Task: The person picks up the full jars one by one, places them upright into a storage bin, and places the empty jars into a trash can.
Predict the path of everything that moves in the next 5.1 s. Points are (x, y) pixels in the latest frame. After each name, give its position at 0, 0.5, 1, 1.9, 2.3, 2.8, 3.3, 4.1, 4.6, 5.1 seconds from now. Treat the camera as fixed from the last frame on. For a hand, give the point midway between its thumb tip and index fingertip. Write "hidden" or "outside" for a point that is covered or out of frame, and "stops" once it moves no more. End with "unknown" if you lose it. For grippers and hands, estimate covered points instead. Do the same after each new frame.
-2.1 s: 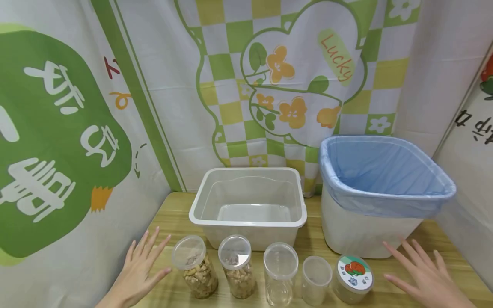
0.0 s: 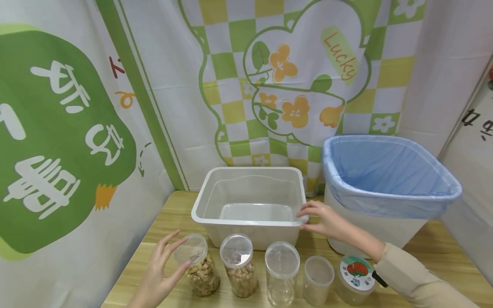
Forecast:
clear jar of nuts: (198, 266) (198, 266) (199, 266) (195, 262) (188, 249) (185, 234) (183, 216) (207, 188) (218, 184) (229, 191)
left hand: (184, 248) (185, 249) (190, 249) (186, 242) (177, 229) (174, 211) (173, 188) (200, 160) (215, 158) (226, 168)

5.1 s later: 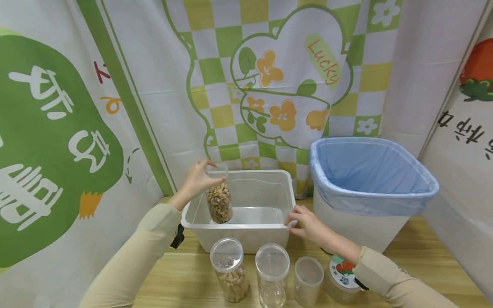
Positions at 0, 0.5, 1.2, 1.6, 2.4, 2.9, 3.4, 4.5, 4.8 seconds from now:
clear jar of nuts: (219, 195) (220, 201) stops
left hand: (215, 172) (218, 182) (219, 191) (218, 192) (211, 190) (205, 200) (204, 216) (216, 245) (219, 251)

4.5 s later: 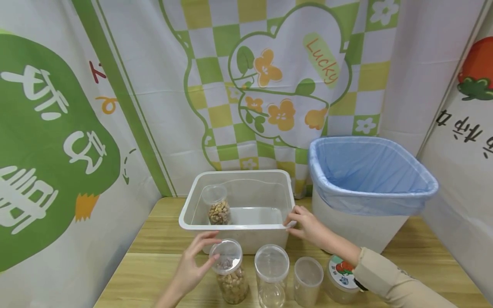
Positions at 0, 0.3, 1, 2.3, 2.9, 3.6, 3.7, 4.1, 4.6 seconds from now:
clear jar of nuts: (230, 273) (230, 273) (231, 272) (222, 239) (228, 204) (238, 186) (239, 185) (244, 190) (248, 199)
left hand: (215, 247) (218, 253) (225, 259) (212, 216) (221, 179) (232, 161) (233, 161) (239, 167) (244, 179)

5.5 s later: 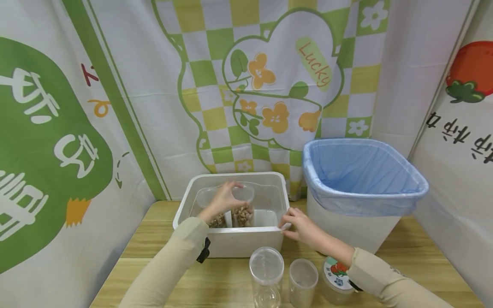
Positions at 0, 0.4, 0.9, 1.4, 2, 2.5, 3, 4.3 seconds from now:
left hand: (239, 194) (238, 196) (236, 197) (237, 198) (246, 222) (251, 245) (256, 253) (262, 266)
right hand: (274, 229) (274, 229) (273, 228) (280, 225) (311, 219) (352, 204) (389, 195) (404, 196)

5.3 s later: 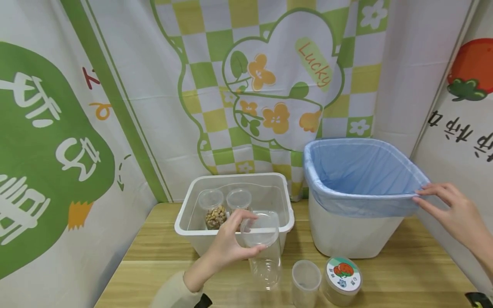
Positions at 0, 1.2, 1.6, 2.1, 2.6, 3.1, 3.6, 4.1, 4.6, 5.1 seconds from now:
empty clear jar with lid: (263, 251) (278, 180) (294, 154) (318, 130) (335, 144) (343, 161) (345, 169) hidden hidden hidden
left hand: (254, 231) (271, 141) (287, 113) (309, 93) (330, 114) (338, 138) (341, 152) (335, 164) (326, 195) (316, 237)

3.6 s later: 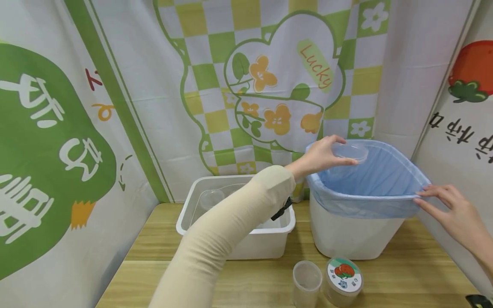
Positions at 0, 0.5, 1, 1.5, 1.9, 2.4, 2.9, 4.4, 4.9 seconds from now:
small empty frosted jar: (307, 286) (307, 286) (307, 286) (307, 286) (307, 286) (307, 286) (307, 287) (307, 279) (305, 257)
left hand: (342, 153) (336, 164) (327, 195) (317, 238) (312, 261) (307, 272) (305, 276) (303, 266) (295, 239)

